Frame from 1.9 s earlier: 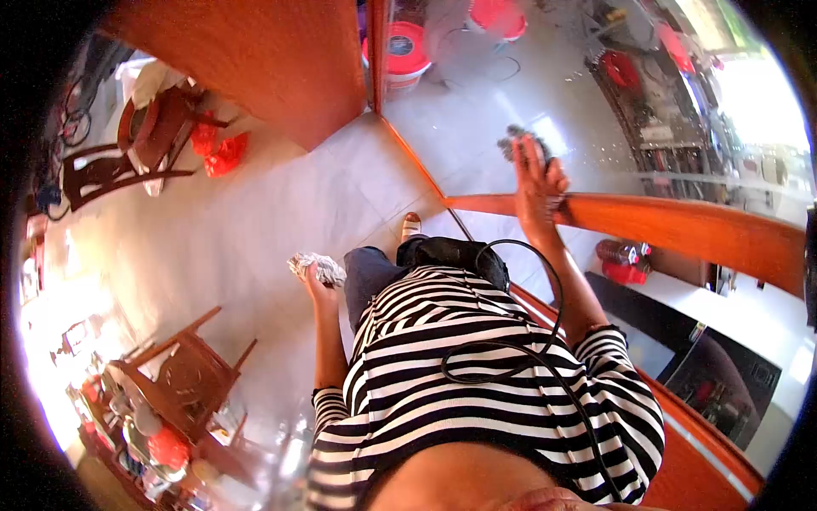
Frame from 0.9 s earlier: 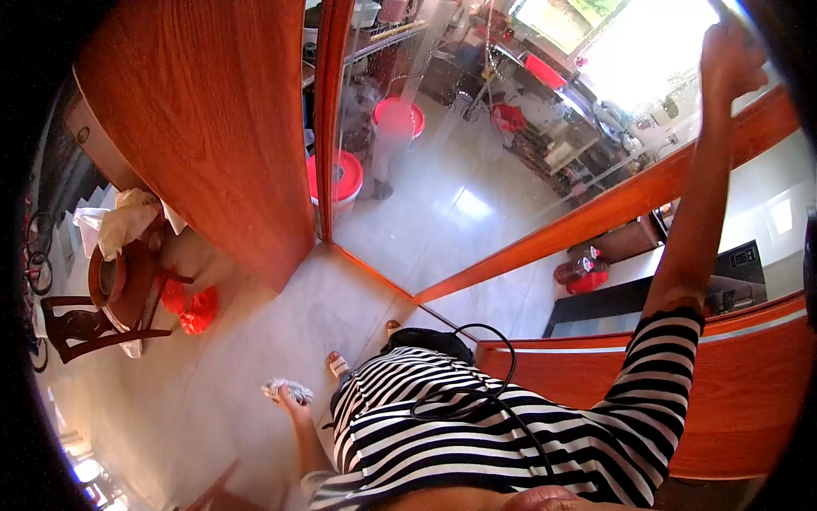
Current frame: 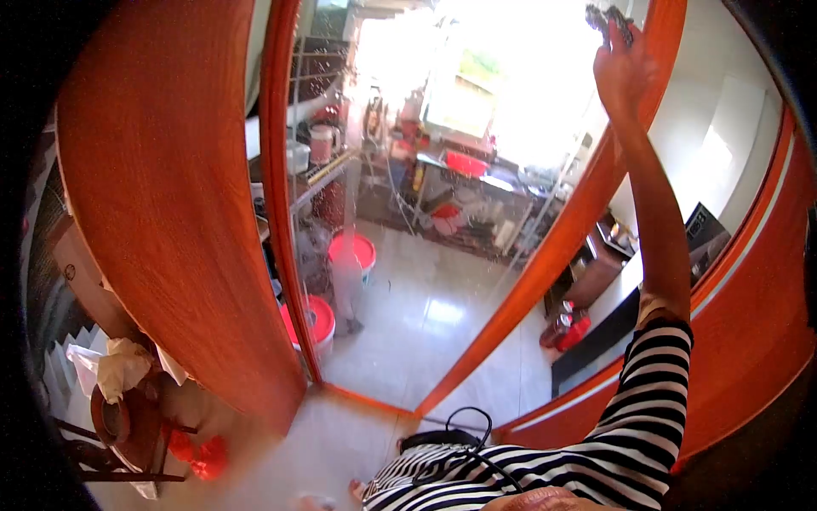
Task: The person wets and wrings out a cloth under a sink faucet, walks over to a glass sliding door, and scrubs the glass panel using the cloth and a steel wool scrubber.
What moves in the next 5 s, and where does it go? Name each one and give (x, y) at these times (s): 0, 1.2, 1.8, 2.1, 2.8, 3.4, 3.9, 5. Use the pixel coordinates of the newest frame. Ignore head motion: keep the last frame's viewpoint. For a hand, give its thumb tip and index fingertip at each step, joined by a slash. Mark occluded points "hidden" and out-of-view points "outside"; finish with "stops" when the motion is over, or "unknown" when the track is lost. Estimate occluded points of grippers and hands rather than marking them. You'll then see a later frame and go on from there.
white crumpled cloth: (314, 502) outside (305, 462) (368, 420) (461, 332) (451, 393) (501, 379) (504, 336)
gray steel wool scrubber: (608, 23) (341, 279) (520, 470) (520, 469) (550, 455) (548, 447) (536, 371) (513, 333)
left hand: (309, 500)/(302, 499) outside (303, 458)/(298, 454) (376, 420)/(360, 407) (466, 341)/(467, 323) (455, 400)/(450, 383) (507, 383)/(491, 370) (520, 332)/(505, 333)
right hand: (605, 45)/(605, 23) (338, 293)/(329, 283) (517, 464)/(515, 466) (520, 466)/(518, 466) (554, 453)/(552, 453) (550, 450)/(547, 443) (542, 369)/(533, 372) (515, 331)/(502, 332)

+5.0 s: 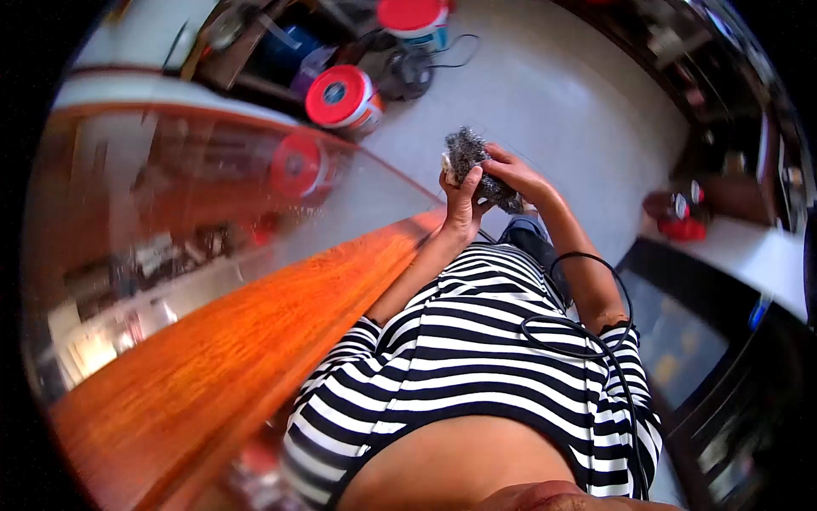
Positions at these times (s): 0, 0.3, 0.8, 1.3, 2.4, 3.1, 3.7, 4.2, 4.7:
white crumpled cloth: (449, 166) (451, 161) (452, 141) (393, 135) (354, 250) (265, 370) hidden hidden hidden
gray steel wool scrubber: (480, 166) (483, 156) (440, 163) (419, 151) (390, 206) (337, 309) hidden hidden hidden
left hand: (477, 171)/(466, 158) (479, 158)/(465, 147) (426, 152)/(407, 156) (397, 160)/(379, 159) (502, 226)/(459, 254) (447, 345)/(457, 399) (440, 342)/(447, 385) (438, 339)/(442, 388) (428, 334)/(444, 386)
right hand: (481, 164)/(473, 153) (483, 151)/(472, 144) (428, 124)/(426, 140) (407, 122)/(387, 113) (417, 182)/(335, 235) (258, 293)/(316, 385) unknown

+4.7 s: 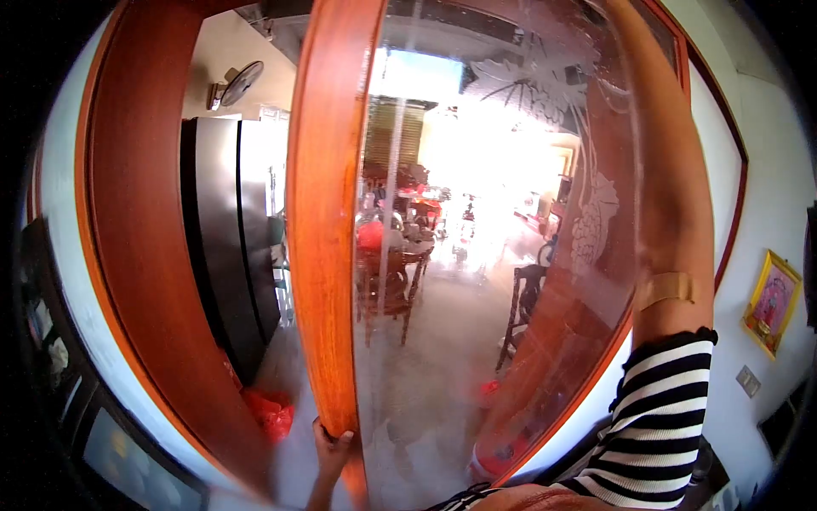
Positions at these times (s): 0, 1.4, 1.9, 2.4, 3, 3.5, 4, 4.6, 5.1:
white crumpled cloth: hidden (637, 146) (654, 217) (642, 304) (610, 350) (519, 415) (489, 435) (453, 457) (450, 460)
gray steel wool scrubber: hidden (617, 151) (650, 249) (629, 298) (599, 353) hidden hidden hidden hidden
right hand: outside (625, 166)/(641, 137) (649, 242)/(658, 215) (612, 322)/(621, 308) (613, 345)/(625, 327) (519, 426)/(525, 408) (579, 321)/(586, 304) (456, 465)/(451, 458) (484, 266)/(537, 224)

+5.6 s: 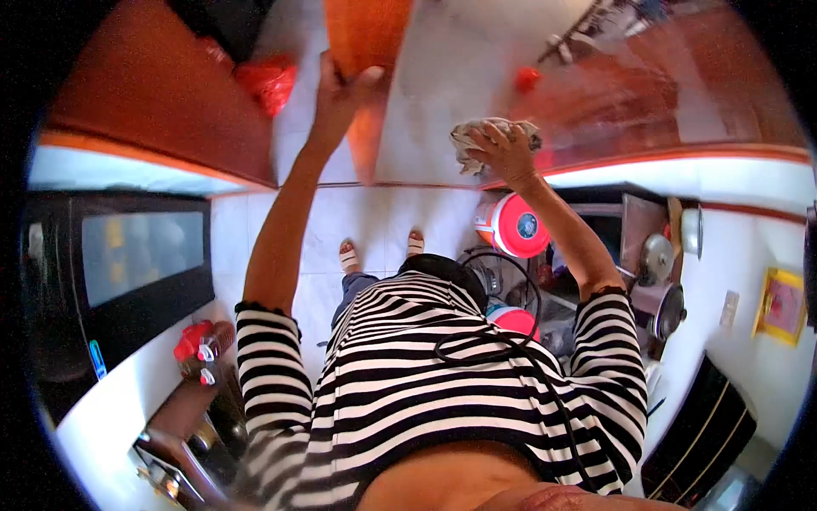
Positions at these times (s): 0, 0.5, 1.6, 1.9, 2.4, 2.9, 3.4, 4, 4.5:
white crumpled cloth: (483, 141) hidden (621, 123) (499, 113) (417, 165) (412, 141) (409, 172) (399, 144) (399, 179)
gray steel wool scrubber: (529, 133) hidden (590, 141) (511, 145) (440, 154) (436, 161) (415, 187) (421, 161) (409, 190)
left hand: (377, 67)/(355, 47) (367, 70)/(339, 45) (373, 75)/(353, 57) (349, 204)/(334, 195) (378, 363)/(373, 363) (406, 293)/(400, 289) (425, 349)/(421, 346) (416, 277)/(412, 274) (425, 302)/(427, 297)

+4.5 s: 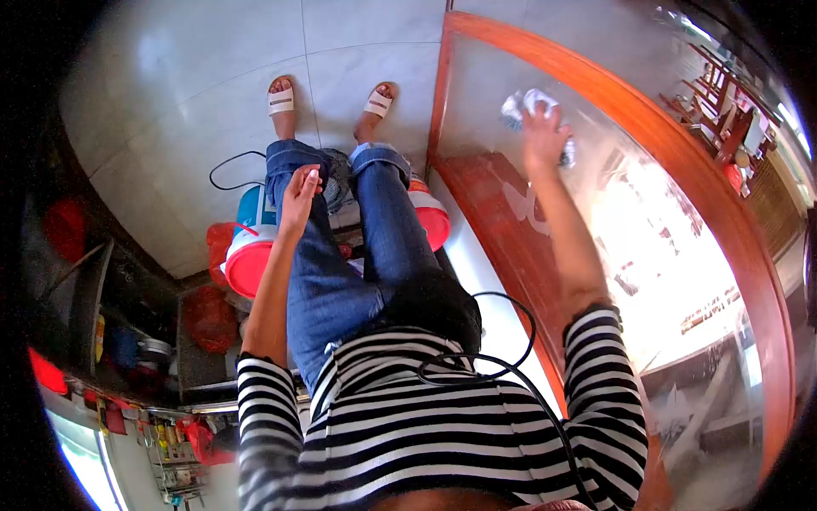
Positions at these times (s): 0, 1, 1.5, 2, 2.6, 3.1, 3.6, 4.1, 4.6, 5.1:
white crumpled cloth: (536, 112) (487, 57) (563, 104) (497, 61) (449, 91) (453, 39) (446, 86) (451, 163) (454, 97) (454, 35)
gray steel wool scrubber: (514, 123) (471, 67) (549, 122) (484, 75) (473, 105) (436, 48) (433, 99) (468, 175) (456, 114) (438, 45)
left hand: (316, 172)/(321, 167) (344, 146)/(349, 148) (349, 142)/(351, 145) (351, 140)/(352, 145) (347, 129)/(346, 132) (351, 132)/(350, 134) (355, 135)/(354, 138) (353, 138)/(350, 141) stops
right hand: (533, 130)/(531, 117) (490, 64)/(489, 58) (565, 132)/(557, 97) (506, 75)/(498, 59) (447, 96)/(448, 92) (447, 52)/(449, 47) (442, 94)/(441, 85) (447, 158)/(450, 153) (456, 109)/(456, 104) (451, 49)/(450, 44)

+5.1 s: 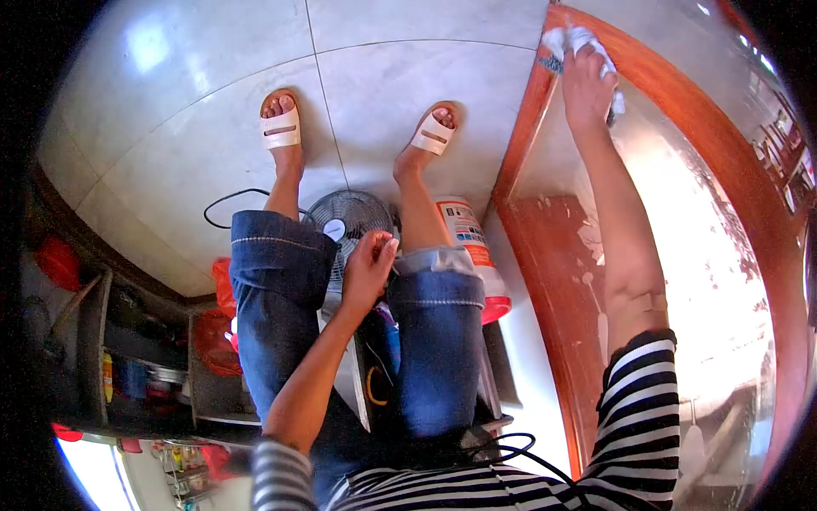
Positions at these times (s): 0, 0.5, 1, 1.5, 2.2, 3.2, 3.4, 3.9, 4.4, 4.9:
white crumpled cloth: (581, 54) (511, 209) (558, 67) (515, 234) (554, 288) (639, 230) (619, 203) (641, 219) (617, 187) (601, 231)
gray steel wool scrubber: (551, 64) (530, 233) (532, 81) (537, 272) (579, 337) (667, 280) (644, 229) (674, 265) (653, 236) (614, 291)
left hand: (396, 244)/(391, 241) (402, 250)/(397, 247) (406, 240)/(400, 239) (402, 247)/(398, 246) (581, 366)/(583, 308) (657, 278)/(659, 255) (644, 242)/(643, 218) (662, 264)/(663, 239) (651, 248)/(645, 222) (624, 287)/(616, 256)
right hand: (573, 78)/(572, 66) (505, 207)/(509, 199) (551, 92)/(551, 77) (513, 250)/(520, 247) (563, 356)/(580, 325) (545, 355)/(544, 341) (554, 353)/(553, 340) (542, 346)/(543, 335) (535, 344)/(544, 328) (607, 323)/(628, 295)

